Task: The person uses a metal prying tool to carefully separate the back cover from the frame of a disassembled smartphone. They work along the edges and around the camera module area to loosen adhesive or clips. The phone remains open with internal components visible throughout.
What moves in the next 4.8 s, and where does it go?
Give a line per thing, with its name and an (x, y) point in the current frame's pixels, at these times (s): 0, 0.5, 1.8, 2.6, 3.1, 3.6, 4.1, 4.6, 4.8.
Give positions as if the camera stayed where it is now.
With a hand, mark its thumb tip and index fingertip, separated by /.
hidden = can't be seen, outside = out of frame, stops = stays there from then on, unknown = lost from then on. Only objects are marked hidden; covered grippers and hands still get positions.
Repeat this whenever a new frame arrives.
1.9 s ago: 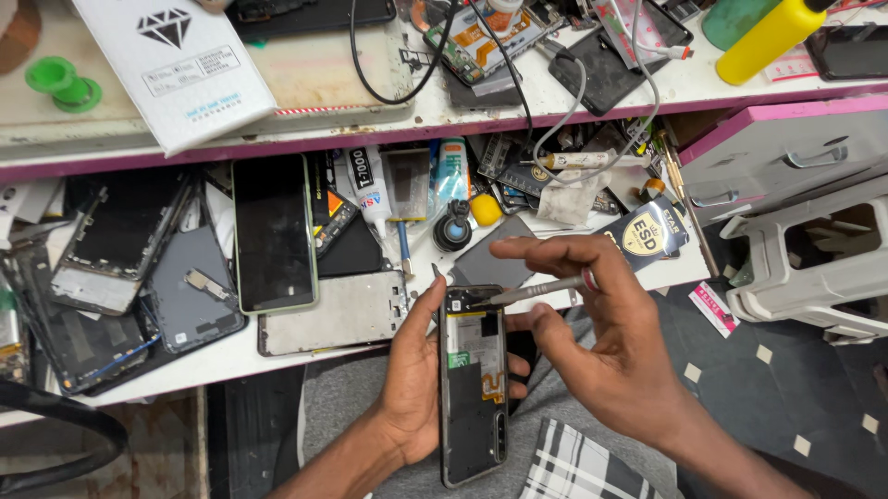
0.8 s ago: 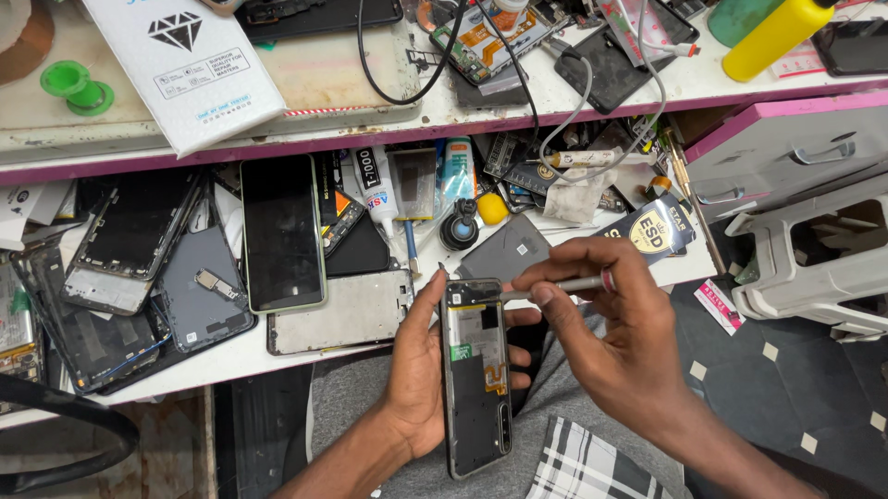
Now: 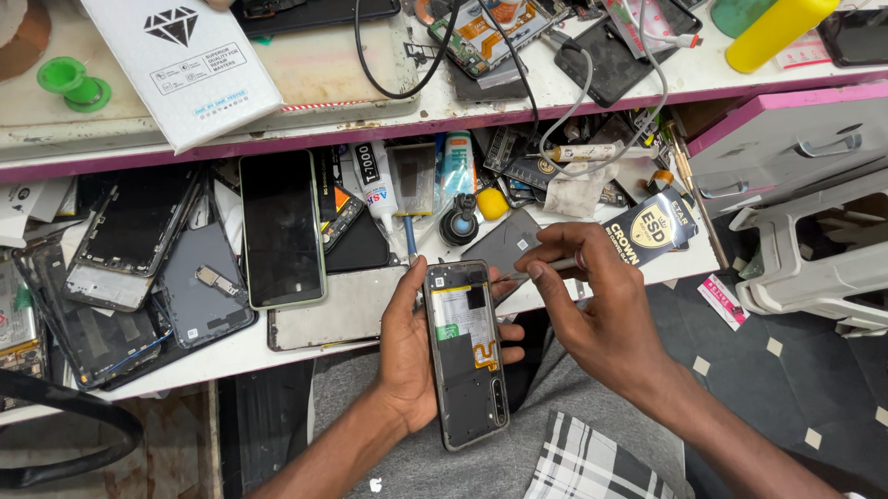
opened black smartphone with exposed battery: (466, 355) (464, 353) (476, 376) (479, 378) (479, 378) (468, 364) (464, 356) (468, 359) (474, 366)
silver precision screwdriver with pink cap: (552, 268) (565, 266) (540, 285) (553, 274) (550, 274) (565, 270) (550, 272) (556, 276) (547, 286)
left hand: (413, 264)/(500, 273) (414, 261)/(498, 272) (442, 274)/(528, 316) (445, 276)/(525, 300) (444, 276)/(525, 298) (416, 270)/(499, 288) (410, 265)/(497, 273) (416, 266)/(500, 273) (427, 267)/(521, 302)
right hand: (537, 270)/(545, 241) (555, 262)/(569, 235) (532, 309)/(535, 282) (532, 290)/(540, 238) (534, 290)/(547, 235) (555, 273)/(569, 233) (540, 280)/(545, 240) (540, 278)/(555, 243) (528, 294)/(545, 259)

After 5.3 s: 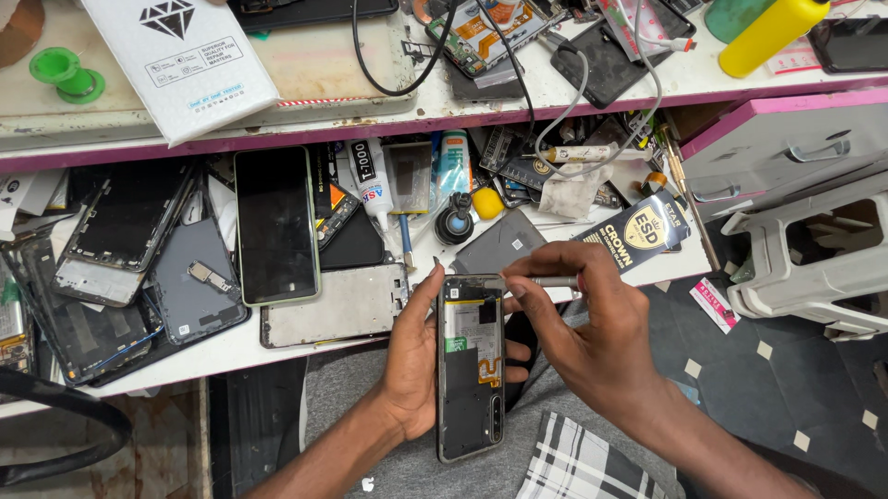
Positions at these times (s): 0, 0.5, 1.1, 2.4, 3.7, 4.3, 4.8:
silver precision screwdriver with pink cap: (541, 281) (543, 276) (537, 273) (498, 300) (550, 269) (542, 273) (533, 280)
right hand: (521, 284)/(543, 262) (517, 282)/(532, 244) (524, 285)/(535, 235) (482, 311)/(477, 291) (551, 256)/(562, 242) (545, 261)/(556, 244) (531, 295)/(533, 263)

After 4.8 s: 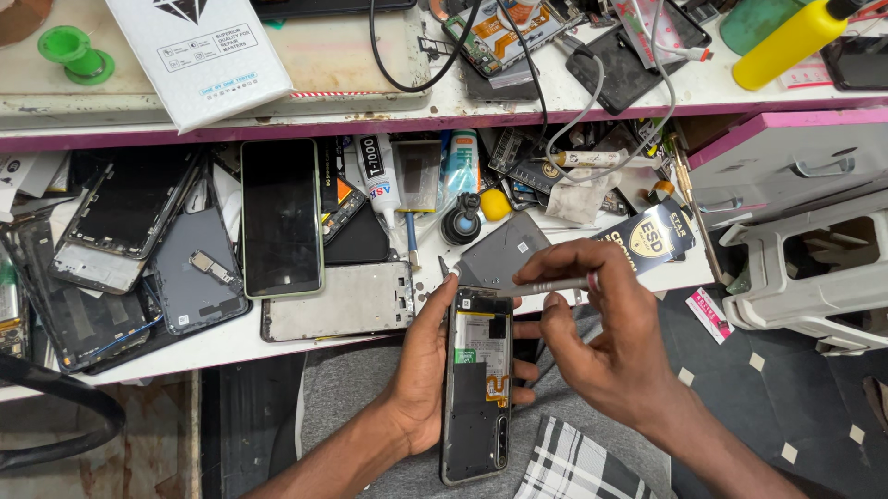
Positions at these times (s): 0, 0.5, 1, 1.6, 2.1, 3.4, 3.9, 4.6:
opened black smartphone with exposed battery: (477, 385) (478, 385) (469, 369) (464, 354) (469, 364) (480, 384) (481, 388) (491, 385)
silver precision screwdriver with pink cap: (547, 286) (555, 285) (565, 268) (554, 273) (564, 280) (545, 294) (557, 285) (574, 286)
left hand: (446, 276)/(522, 309) (444, 276)/(522, 308) (420, 270)/(502, 288) (415, 260)/(495, 270) (430, 265)/(509, 277) (452, 270)/(543, 325) (453, 278)/(536, 304) (470, 278)/(546, 310)
right hand: (545, 300)/(548, 268) (537, 291)/(552, 266) (558, 268)/(578, 247) (536, 277)/(551, 256) (555, 278)/(577, 252) (537, 307)/(551, 295) (538, 292)/(551, 245) (551, 300)/(574, 261)

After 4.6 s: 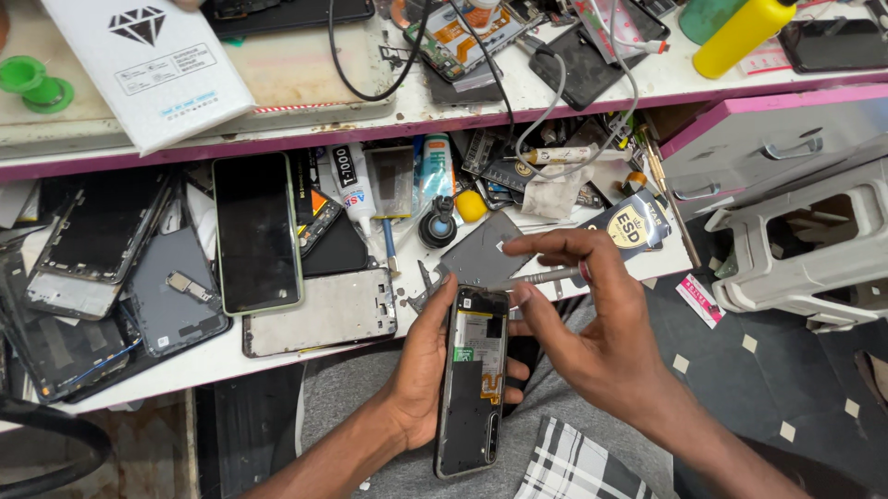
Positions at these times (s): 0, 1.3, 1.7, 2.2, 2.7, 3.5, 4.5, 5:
opened black smartphone with exposed battery: (472, 381) (458, 339) (467, 347) (478, 359) (479, 363) (475, 369) stops
silver precision screwdriver with pink cap: (541, 277) (546, 259) (550, 271) (538, 283) (534, 284) (535, 277) (552, 279) (539, 283)
left hand: (444, 277)/(522, 304) (406, 248)/(491, 257) (424, 253)/(502, 264) (438, 264)/(517, 292) (446, 268)/(519, 301) (448, 270)/(517, 285) (441, 267)/(511, 285) (444, 268)/(516, 296)
right hand: (521, 293)/(539, 253) (533, 264)/(548, 239) (549, 271)/(566, 249) (528, 286)/(547, 264) (530, 288)/(546, 276) (534, 275)/(537, 242) (544, 284)/(557, 256) (531, 288)/(544, 258)

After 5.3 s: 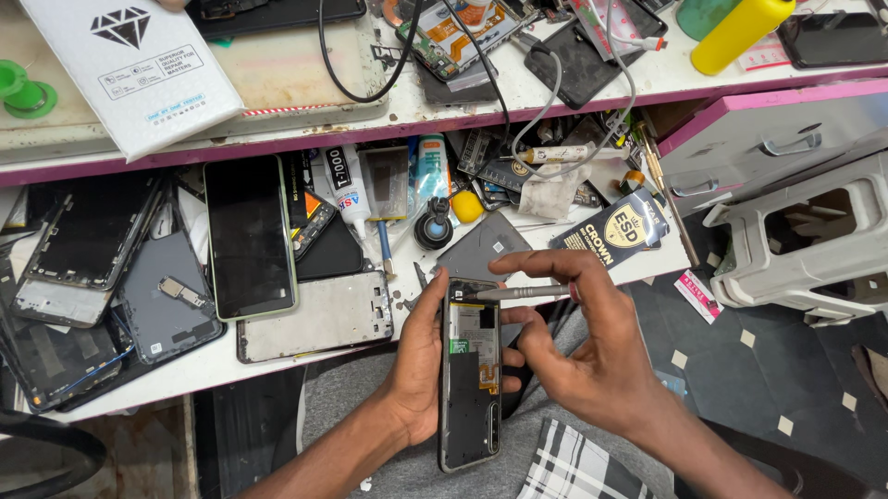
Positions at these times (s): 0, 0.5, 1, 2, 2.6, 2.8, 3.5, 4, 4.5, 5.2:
opened black smartphone with exposed battery: (470, 374) (471, 374) (459, 355) (451, 348) (468, 363) (459, 354) (539, 347) (523, 420) (503, 389) (491, 374)
silver precision screwdriver with pink cap: (522, 292) (534, 284) (554, 260) (558, 262) (602, 307) (584, 356) (670, 282) (571, 290) (649, 219) (568, 220)
left hand: (435, 273)/(509, 300) (434, 270)/(511, 295) (399, 263)/(486, 273) (393, 255)/(479, 273) (404, 251)/(520, 281) (386, 255)/(496, 274) (389, 236)/(472, 297) (476, 356)/(550, 372) (454, 312)/(545, 361) (441, 295)/(533, 338)
right hand: (529, 313)/(531, 266) (530, 287)/(538, 257) (549, 259)/(564, 236) (552, 253)/(568, 232) (588, 247)/(567, 242) (533, 313)/(522, 323) (635, 298)/(608, 290) (570, 312)/(554, 300) (689, 207)/(694, 202) (595, 232)/(590, 214)

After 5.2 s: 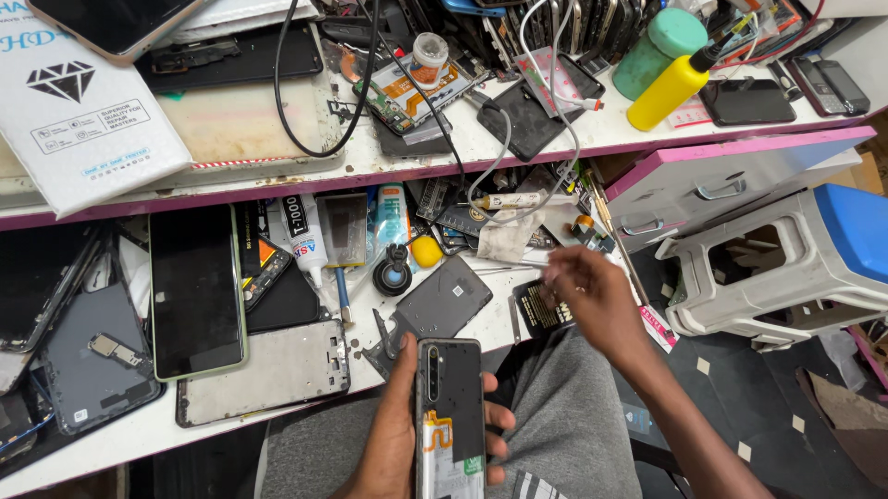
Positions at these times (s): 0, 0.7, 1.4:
thin flat metal prying tool: (515, 319) (515, 319) (576, 302)
right hand: (547, 274)/(542, 256) (520, 350)/(513, 301) (553, 290)/(546, 299)

